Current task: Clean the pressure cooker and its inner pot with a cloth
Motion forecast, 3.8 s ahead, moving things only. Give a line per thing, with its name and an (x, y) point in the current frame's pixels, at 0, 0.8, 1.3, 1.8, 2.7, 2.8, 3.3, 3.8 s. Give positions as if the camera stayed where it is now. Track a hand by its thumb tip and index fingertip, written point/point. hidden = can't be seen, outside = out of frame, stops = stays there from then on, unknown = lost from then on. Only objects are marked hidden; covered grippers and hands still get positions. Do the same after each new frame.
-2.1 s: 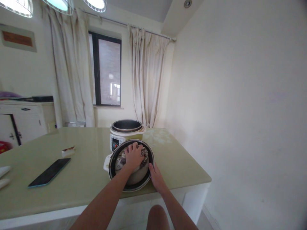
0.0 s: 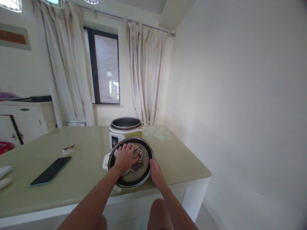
gray patterned cloth: (131, 158) (134, 159) (131, 165) (136, 162) (134, 167) stops
left hand: (137, 155)/(136, 148) (146, 155)/(144, 151) (136, 158)/(134, 155) (147, 158)/(146, 154) (141, 169)/(141, 164) stops

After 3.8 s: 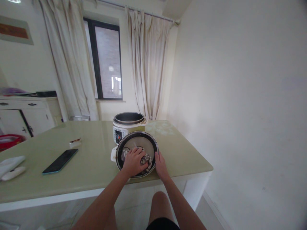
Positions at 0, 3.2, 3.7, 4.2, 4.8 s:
gray patterned cloth: (137, 159) (137, 152) (137, 152) (148, 150) (138, 146)

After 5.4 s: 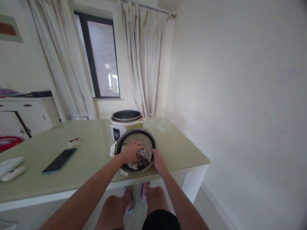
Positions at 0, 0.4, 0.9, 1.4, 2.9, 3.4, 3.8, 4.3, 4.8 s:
gray patterned cloth: (140, 155) (140, 145) (136, 158) (139, 144) (135, 160) (142, 145) (136, 158) (132, 157) (131, 156)
left hand: (139, 160)/(143, 150) (143, 147)/(144, 137) (137, 164)/(141, 154) (140, 143)/(142, 135) (138, 160)/(141, 151) (142, 144)/(143, 134) (140, 161)/(142, 152) (117, 149)/(109, 143) (117, 151)/(115, 148)
right hand: (154, 149)/(151, 149) (153, 150)/(151, 149) (153, 151)/(150, 151) (151, 153)/(149, 151) (151, 154)/(150, 153) (150, 155)/(149, 153) (151, 155)/(150, 154) (150, 156)/(149, 147) (133, 161)/(130, 155)

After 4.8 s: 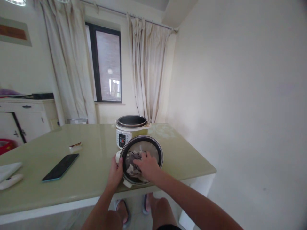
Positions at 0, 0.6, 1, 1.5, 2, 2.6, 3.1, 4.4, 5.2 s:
gray patterned cloth: (137, 164) (132, 146) (149, 146) (132, 174) (144, 173) (137, 148) (145, 171) (145, 155) (132, 170)
left hand: (122, 158)/(120, 154) (121, 159)/(118, 154) (120, 158)/(117, 154) (116, 159)/(117, 155) (116, 159)/(116, 156) (118, 160)/(118, 155) (120, 159)/(120, 155) stops
right hand: (139, 169)/(136, 162) (126, 148)/(124, 150) (153, 148)/(151, 144) (132, 176)/(130, 166) (149, 169)/(143, 168) (137, 146)/(135, 146) (149, 170)/(141, 166) (145, 155)/(145, 148) (131, 168)/(126, 163)

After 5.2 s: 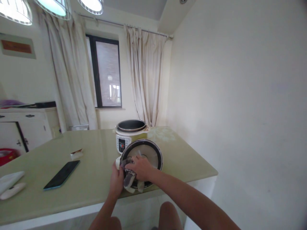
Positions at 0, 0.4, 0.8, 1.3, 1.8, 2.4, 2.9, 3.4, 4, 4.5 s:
round pressure cooker lid: (141, 164) (142, 164) (141, 165) (143, 165) (144, 163) (163, 147) (162, 134) stops
gray patterned cloth: (132, 174) (148, 162) (140, 155) (148, 173) (150, 152) (183, 150) (176, 150) stops
gold inner pot with black lining: (131, 126) (131, 126) (131, 126) (131, 126) (131, 126) (131, 126) (131, 126) (131, 126) (131, 123) (140, 133)
left hand: (121, 165)/(119, 161) (122, 165)/(120, 160) (123, 166)/(119, 162) (125, 164)/(120, 160) (129, 165)/(120, 160) (156, 152)/(150, 152) (157, 136)/(153, 138) (152, 131)/(153, 130) (137, 118)/(132, 123) (136, 119)/(131, 124)
right hand: (131, 173)/(126, 168) (144, 156)/(145, 156) (139, 151)/(138, 151) (149, 174)/(146, 170) (151, 150)/(151, 143) (185, 149)/(188, 146) (182, 150)/(183, 145) stops

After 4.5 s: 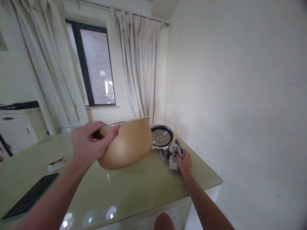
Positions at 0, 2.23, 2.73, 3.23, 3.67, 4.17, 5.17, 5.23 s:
gray patterned cloth: (173, 155) (132, 179) (120, 191) (140, 177) (136, 175) (138, 181) (144, 187) (142, 186)
gold inner pot with black lining: (125, 144) (123, 191) (124, 197) (132, 191) (131, 191) (140, 187) (144, 179) (143, 179)
left hand: (116, 126)/(109, 133) (134, 206)/(118, 212) (126, 209)/(116, 201) (132, 211)/(116, 214) (136, 209)/(119, 211) (140, 202)/(129, 172) (140, 195)/(133, 168) (137, 195)/(132, 170)
right hand: (178, 153)/(180, 150) (131, 175)/(132, 175) (117, 196)/(110, 190) (136, 173)/(137, 175) (137, 172)/(139, 172) (127, 175)/(123, 180) (130, 187)/(133, 185) (130, 188)/(132, 187)

